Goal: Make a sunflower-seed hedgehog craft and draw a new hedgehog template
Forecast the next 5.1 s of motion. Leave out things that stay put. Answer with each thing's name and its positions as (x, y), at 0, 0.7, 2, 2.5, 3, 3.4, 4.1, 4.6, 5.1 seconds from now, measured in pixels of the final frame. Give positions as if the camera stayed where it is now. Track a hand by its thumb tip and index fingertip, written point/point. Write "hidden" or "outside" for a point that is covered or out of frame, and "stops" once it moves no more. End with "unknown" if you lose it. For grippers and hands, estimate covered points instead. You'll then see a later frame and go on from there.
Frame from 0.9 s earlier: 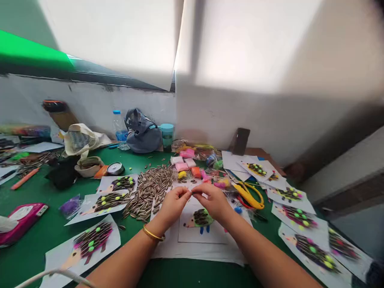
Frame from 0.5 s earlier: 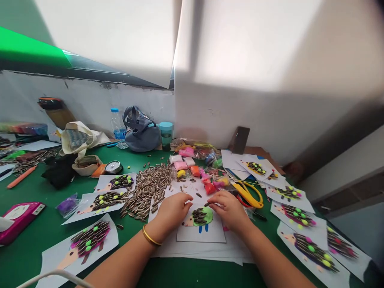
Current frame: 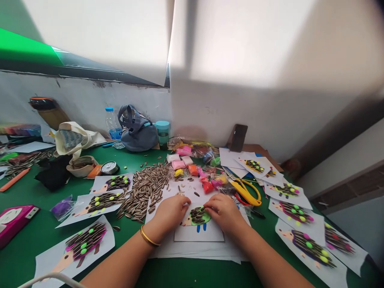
striped sunflower seed: hidden hidden hidden (172, 181) (189, 191) (188, 193) (184, 195) (184, 192) (187, 191)
left hand: (186, 205)/(191, 204) (186, 206)/(191, 204) (186, 206)/(191, 202) (173, 180)/(174, 183) (188, 193)/(188, 197) (187, 192)/(185, 200) (183, 200)/(182, 201) (183, 195)/(183, 199) (188, 192)/(189, 198)
right hand: (207, 209)/(204, 207) (205, 209)/(203, 210) (209, 204)/(205, 203) (199, 195)/(196, 196) (192, 190)/(190, 189) (189, 196)/(187, 195) (187, 196)/(185, 199) (186, 193)/(185, 198) (190, 191)/(187, 197)

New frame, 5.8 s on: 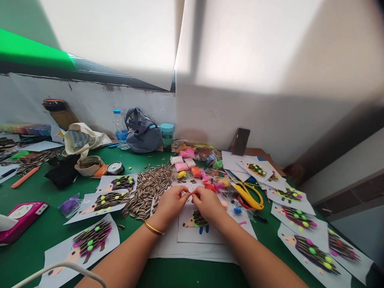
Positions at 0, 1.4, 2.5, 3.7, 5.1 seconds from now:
striped sunflower seed: (191, 193) (192, 191) (206, 209) (207, 210) hidden
left hand: (189, 194)/(190, 192) (193, 191)/(193, 196) (188, 206)/(193, 205) (189, 207)/(193, 205) (182, 199)/(182, 198)
right hand: (194, 195)/(192, 198) (194, 193)/(191, 193) (209, 207)/(209, 209) (212, 209)/(212, 209) (212, 202)/(210, 204)

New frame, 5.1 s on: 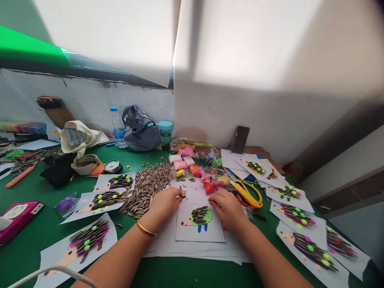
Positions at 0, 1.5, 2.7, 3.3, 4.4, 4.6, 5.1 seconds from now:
striped sunflower seed: (182, 195) (198, 197) (208, 216) (206, 216) hidden hidden hidden
striped sunflower seed: hidden hidden hidden hidden (180, 190) (181, 190) (200, 201)
left hand: (180, 198)/(181, 197) (200, 200)/(198, 200) (187, 205)/(190, 204) (187, 206)/(191, 204) (177, 194)/(178, 193) (179, 196)/(180, 198) (201, 201)/(200, 204)
right hand: (211, 201)/(208, 202) (202, 198)/(197, 198) (211, 216)/(209, 218) (208, 216)/(206, 219) (215, 209)/(214, 212) (214, 209)/(213, 212) (201, 210)/(199, 201)

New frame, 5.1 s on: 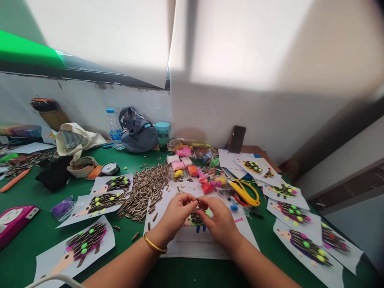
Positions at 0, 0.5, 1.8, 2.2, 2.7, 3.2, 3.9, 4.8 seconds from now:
striped sunflower seed: (197, 201) (209, 203) (205, 211) (204, 212) (204, 212) hidden hidden hidden
striped sunflower seed: hidden hidden hidden hidden hidden (180, 190) (187, 189) (190, 191)
left hand: (199, 201)/(198, 204) (190, 203)/(192, 203) (185, 205)/(188, 206) (185, 208)/(188, 205) (185, 208)/(187, 205) (176, 194)/(180, 193) (187, 190)/(188, 192) (192, 189)/(189, 197)
right hand: (198, 210)/(197, 201) (211, 205)/(208, 205) (210, 214)/(207, 216) (210, 213)/(206, 216) (208, 213)/(205, 216) (210, 208)/(206, 208) (206, 207)/(199, 195) (193, 191)/(191, 194)

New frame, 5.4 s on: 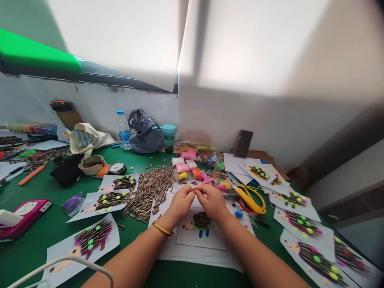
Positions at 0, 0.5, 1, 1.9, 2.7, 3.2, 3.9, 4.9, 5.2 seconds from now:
striped sunflower seed: (193, 189) (194, 189) (194, 192) (196, 189) (198, 191) (214, 212) (212, 215) stops
left hand: (194, 194)/(194, 197) (194, 189)/(193, 197) (191, 194)/(192, 198) (193, 191)/(193, 196) (196, 193)/(198, 195) (195, 207)/(198, 208) stops
right hand: (196, 191)/(192, 191) (197, 191)/(191, 190) (199, 194)/(193, 192) (200, 190)/(196, 189) (202, 190)/(199, 190) (219, 212)/(213, 211) (218, 214)/(213, 214) stops

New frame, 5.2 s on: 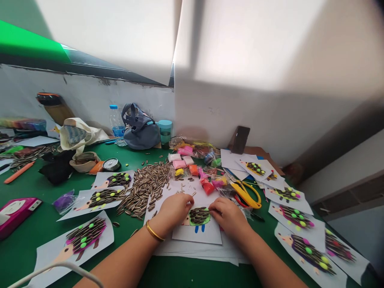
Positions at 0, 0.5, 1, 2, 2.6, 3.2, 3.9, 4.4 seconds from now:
striped sunflower seed: hidden hidden (191, 196) (201, 200) (208, 209) (206, 208) (208, 209) hidden
left hand: (190, 204)/(193, 205) (190, 204)/(193, 205) (187, 203)/(191, 201) (199, 201)/(199, 205) (190, 204)/(194, 204) stops
right hand: (212, 210)/(208, 211) (211, 211)/(208, 213) (196, 198)/(194, 199) (204, 199)/(204, 200) (212, 207)/(209, 209) (210, 208)/(207, 210) (212, 208)/(208, 209) (213, 210)/(211, 212)

